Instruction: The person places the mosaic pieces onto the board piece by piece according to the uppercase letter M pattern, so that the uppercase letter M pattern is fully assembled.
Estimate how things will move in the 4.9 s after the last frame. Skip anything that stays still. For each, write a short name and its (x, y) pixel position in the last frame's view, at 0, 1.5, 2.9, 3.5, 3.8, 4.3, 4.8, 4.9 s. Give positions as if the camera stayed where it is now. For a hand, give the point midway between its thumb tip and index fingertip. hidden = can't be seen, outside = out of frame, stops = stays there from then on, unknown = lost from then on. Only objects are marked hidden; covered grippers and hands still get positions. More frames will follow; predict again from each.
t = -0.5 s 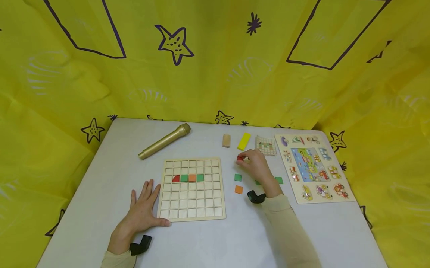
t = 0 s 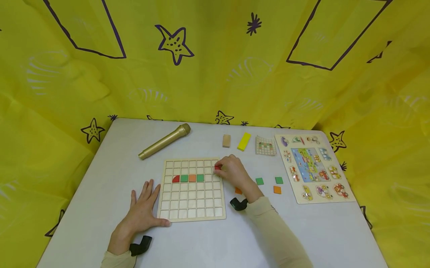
red quarter-circle mosaic piece: (218, 167) (208, 177) stops
green square mosaic piece: (238, 178) (238, 178) (238, 178) (237, 175) (234, 171) (220, 172) (199, 177) (195, 178)
right hand: (218, 170) (213, 175) (242, 178) (241, 176) (237, 173) (223, 173) (202, 179) (198, 180)

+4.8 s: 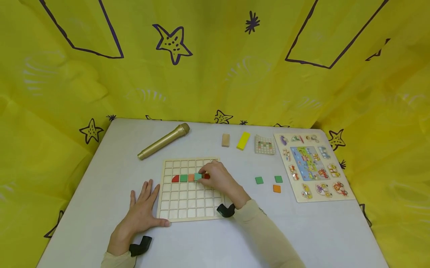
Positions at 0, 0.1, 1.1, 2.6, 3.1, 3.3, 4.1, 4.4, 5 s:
green square mosaic piece: (198, 176) (194, 178) (177, 186) stops
green square mosaic piece: (259, 180) (259, 180) (259, 180) (259, 180) (259, 180) (259, 180) (260, 180) (259, 180) (252, 174)
right hand: (201, 178) (197, 179) (180, 188) (187, 184) (233, 176) (248, 175) (262, 181) (262, 181) (254, 176)

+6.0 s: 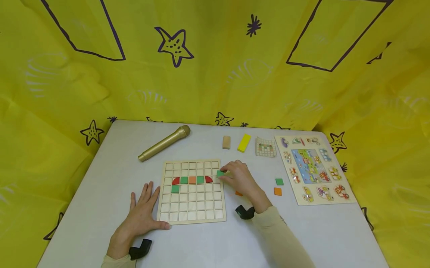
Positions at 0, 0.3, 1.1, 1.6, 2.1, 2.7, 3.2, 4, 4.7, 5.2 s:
green square mosaic piece: (221, 173) (211, 179) (192, 187) stops
right hand: (223, 176) (212, 180) (194, 189) (194, 190) (194, 189) (231, 179) (268, 176) (283, 179) stops

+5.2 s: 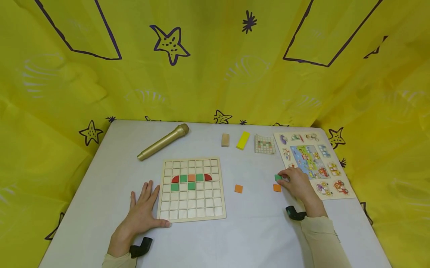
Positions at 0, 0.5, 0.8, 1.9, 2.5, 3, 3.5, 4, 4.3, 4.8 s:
green square mosaic piece: (278, 177) (277, 175) (269, 170) (218, 176) (208, 184) stops
right hand: (282, 179) (281, 176) (272, 172) (220, 178) (210, 186) (210, 186) (213, 184) (234, 182) (239, 185) (241, 190)

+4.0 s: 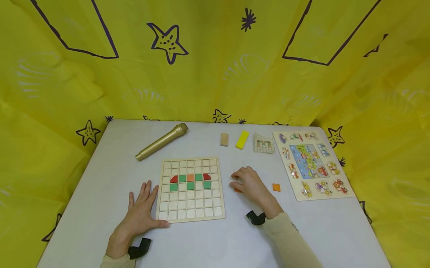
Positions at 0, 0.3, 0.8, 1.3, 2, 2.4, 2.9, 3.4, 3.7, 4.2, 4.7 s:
orange square mosaic piece: (237, 190) (237, 190) (238, 188) (237, 184) (214, 178) (196, 183) (178, 194) (174, 196) stops
right hand: (233, 182) (238, 185) (240, 190) (239, 186) (215, 179) (198, 184) (180, 196) (175, 198) (174, 198) (175, 198) (195, 186)

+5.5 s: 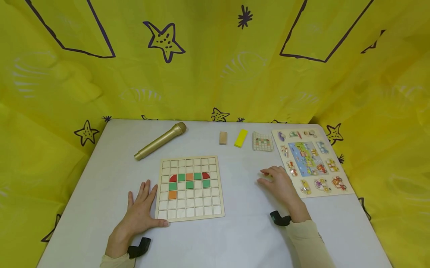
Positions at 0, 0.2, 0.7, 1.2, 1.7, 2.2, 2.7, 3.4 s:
orange square mosaic piece: (275, 185) (275, 185) (275, 185) (273, 183) (253, 179) (233, 179) (218, 181) (207, 191)
right hand: (262, 177) (272, 180) (280, 186) (277, 185) (257, 181) (236, 180) (221, 183) (210, 192)

